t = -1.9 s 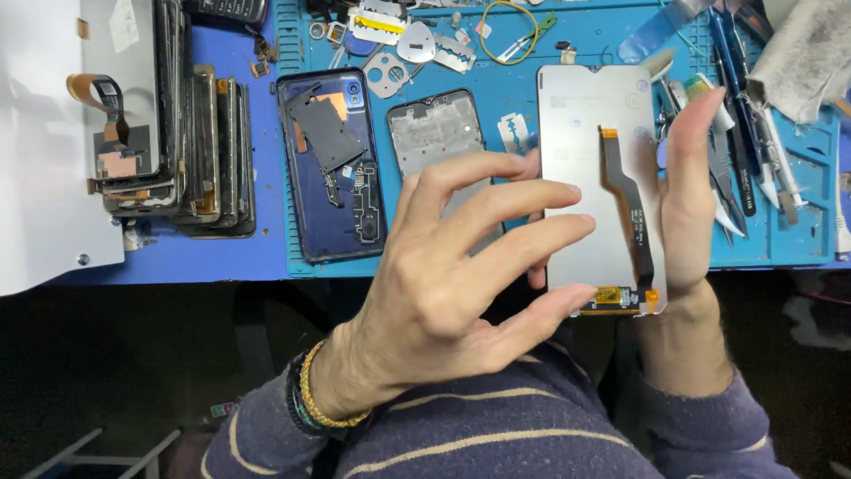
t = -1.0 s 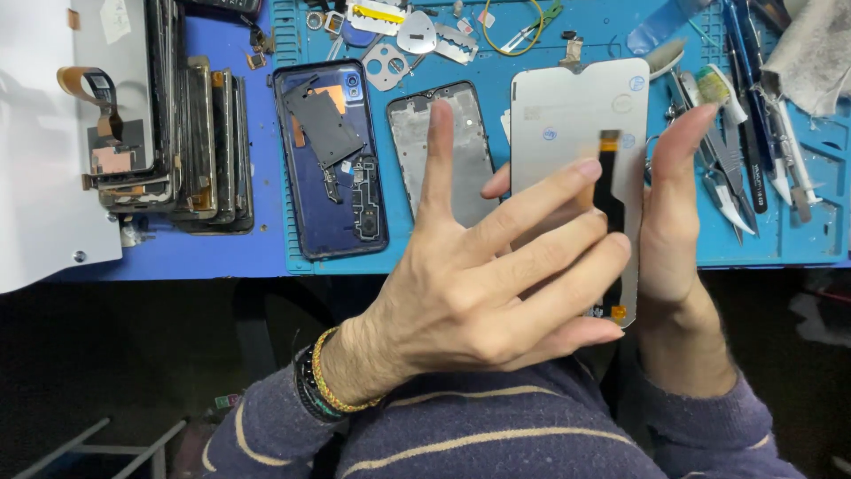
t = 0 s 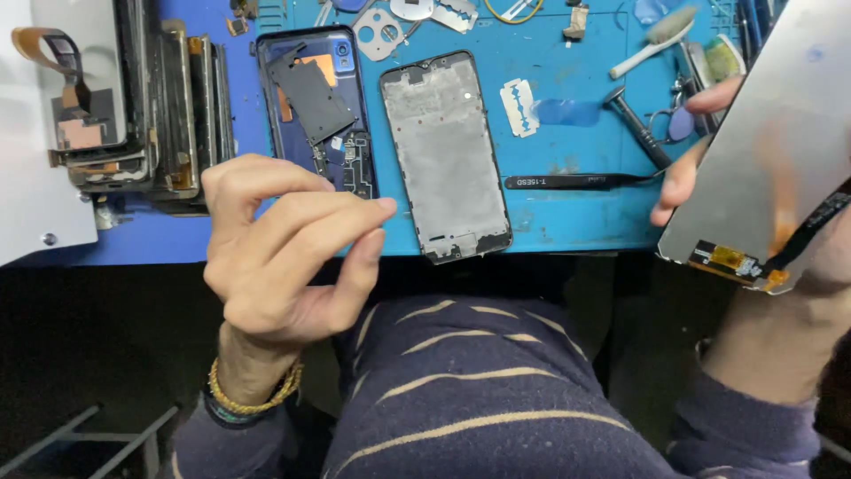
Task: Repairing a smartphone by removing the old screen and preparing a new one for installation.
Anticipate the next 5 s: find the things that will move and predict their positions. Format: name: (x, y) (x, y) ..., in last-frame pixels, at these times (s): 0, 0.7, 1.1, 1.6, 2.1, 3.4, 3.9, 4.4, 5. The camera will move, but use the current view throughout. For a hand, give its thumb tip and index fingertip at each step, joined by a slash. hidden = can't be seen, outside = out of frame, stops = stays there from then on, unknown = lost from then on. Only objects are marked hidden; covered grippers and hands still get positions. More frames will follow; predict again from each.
replacement phone screen with flex cable: (769, 144) (684, 118) (660, 111) (657, 121) (651, 142) (628, 184) (601, 206) (634, 231) (602, 218)
left hand: (388, 225)/(387, 204) (536, 246)/(590, 216) (520, 253)/(534, 262) (515, 285)/(524, 287) (491, 218)/(501, 195) (371, 230)/(377, 215) (437, 270)/(430, 239) (459, 244)/(392, 143) (421, 231)/(397, 189)
right hand: (805, 111)/(700, 114) outside/(626, 96) outside/(564, 87) outside/(584, 41) outside/(601, 38) (622, 175)/(670, 76) (596, 205)/(634, 91) (638, 230)/(627, 222) (605, 209)/(638, 121)

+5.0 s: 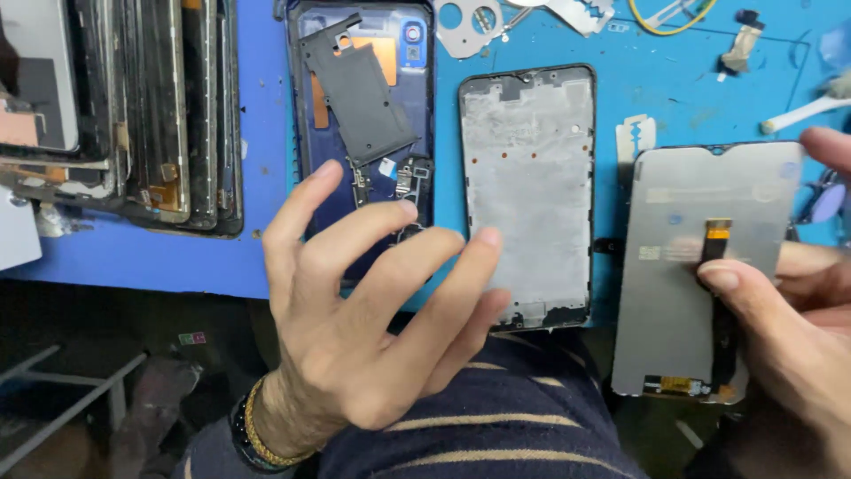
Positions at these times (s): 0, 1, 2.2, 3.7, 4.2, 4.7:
replacement phone screen with flex cable: (699, 271) (605, 278) (598, 270) (599, 282) stops
black curved tweezers: (609, 245) (609, 245) hidden (707, 283) (710, 279) (699, 287)
left hand: (511, 289)/(492, 233) (561, 338)/(588, 324) (570, 332)/(602, 295) (577, 321)/(582, 278) (573, 316)/(581, 276) (573, 316)/(585, 272)
right hand: (708, 263)/(788, 164) (839, 244)/outside unknown

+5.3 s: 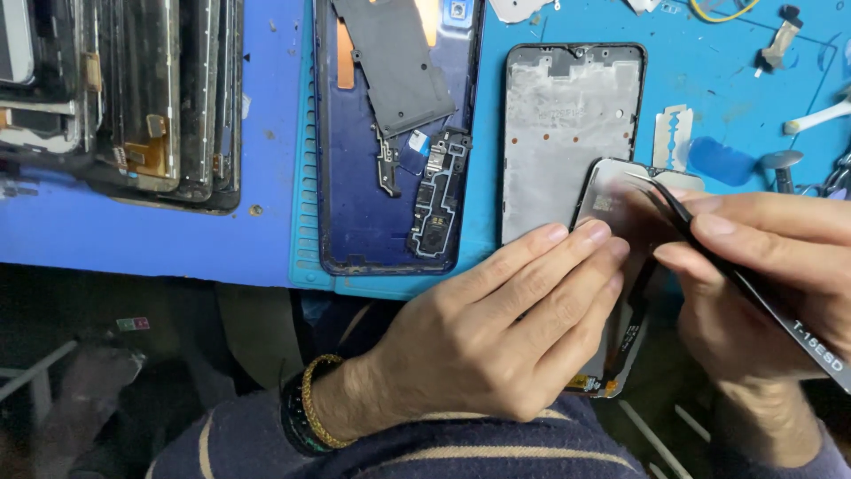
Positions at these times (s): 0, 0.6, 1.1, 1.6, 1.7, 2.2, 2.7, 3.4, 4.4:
black curved tweezers: (745, 279) (709, 283) (741, 251) (728, 233) (722, 216) (717, 147) (731, 142) (742, 127) (738, 146)
tiny dark strip fragment: hidden hidden hidden (576, 138) (563, 121) (552, 111) (571, 117) (567, 115) (559, 119)
right hand: (670, 243)/(686, 223) (660, 239)/(687, 219) (674, 217)/(693, 214) (643, 188)/(676, 175) (630, 175)/(672, 156) (628, 138)/(667, 130) (661, 133)/(677, 122) (652, 114)/(656, 112) (643, 124)/(652, 115)

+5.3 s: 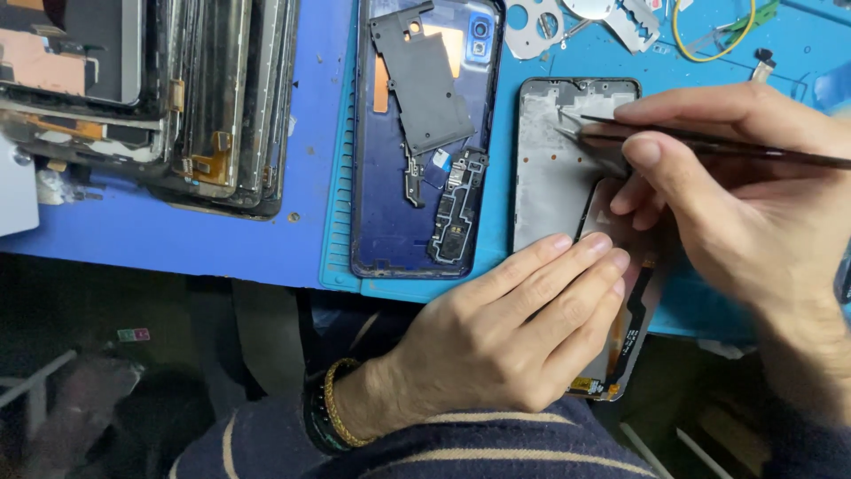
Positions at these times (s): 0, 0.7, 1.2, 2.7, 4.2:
replacement phone screen with flex cable: (629, 283) (628, 292) (628, 286) (777, 343) (777, 343)
black curved tweezers: (711, 144) (707, 201) (719, 178) outside outside
left hand: (597, 318)/(618, 273) (599, 324)/(619, 271) (596, 322)/(618, 270) (614, 320)/(660, 300) (583, 468)/(666, 333)
right hand: (638, 134)/(641, 111) (604, 157)/(584, 125) (635, 153)/(591, 121) outside unknown

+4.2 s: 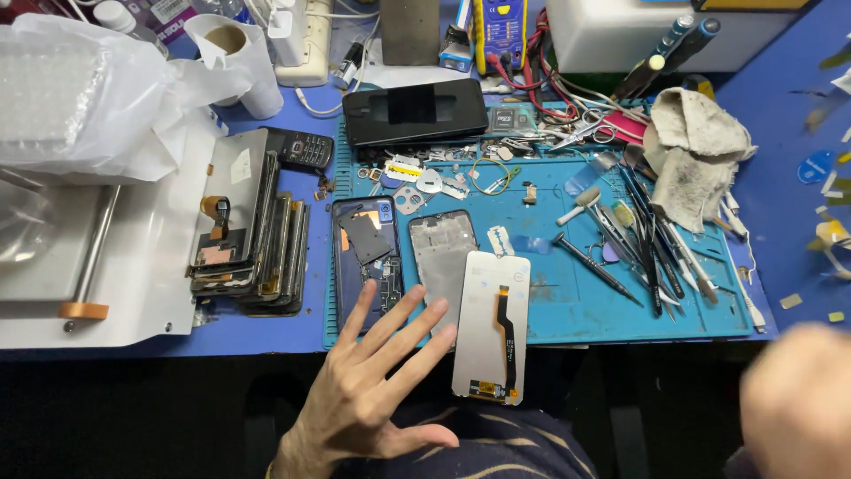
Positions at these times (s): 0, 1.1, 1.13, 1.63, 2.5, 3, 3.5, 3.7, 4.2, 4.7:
grey cleaning cloth: (695, 157) (685, 171) (684, 176) (687, 167) (786, 116) (728, 94) (663, 143) stops
roll of masking tape: hidden (667, 111) (665, 109) (669, 122) (780, 90) (709, 85) (703, 101) (698, 114) (581, 190) (591, 188)
left hand: (463, 444)/(448, 327) (481, 387)/(473, 322) (481, 386)/(474, 323) (478, 382)/(479, 326) (517, 378)/(522, 290) (514, 374)/(520, 291) (510, 359)/(511, 282) (491, 308)/(493, 252) (561, 238)/(529, 211) (561, 253)/(528, 225)

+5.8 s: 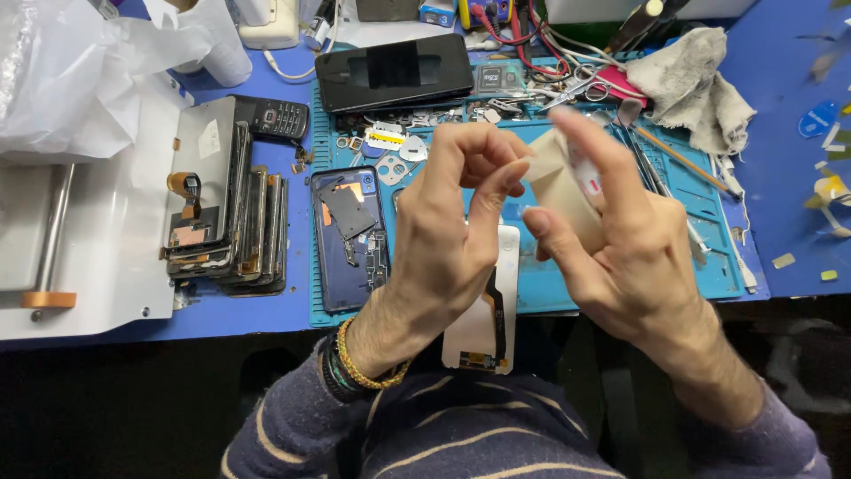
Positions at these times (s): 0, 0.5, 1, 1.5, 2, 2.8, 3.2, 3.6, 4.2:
roll of masking tape: (574, 186) (610, 174) (608, 181) (724, 136) (661, 165) hidden hidden hidden hidden
small piece of masking tape: (543, 161) (529, 187) (547, 202) (501, 233) (463, 259) (547, 285) (560, 286) (556, 289) (478, 310)
left hand: (523, 169)/(502, 158) (510, 176)/(465, 158) (538, 211)/(535, 195) (418, 221)/(413, 220) (463, 271)/(464, 247) (459, 255)/(435, 204) (485, 283)/(498, 245) (499, 296)/(500, 247) (482, 386)/(502, 355)
right hand: (529, 209)/(562, 124) (548, 199)/(558, 190) (541, 217)/(549, 197) (656, 158)/(658, 136) (582, 225)/(593, 191) (562, 282)/(582, 237) (583, 283)/(607, 244) (577, 283)/(602, 248) (493, 306)/(505, 278)

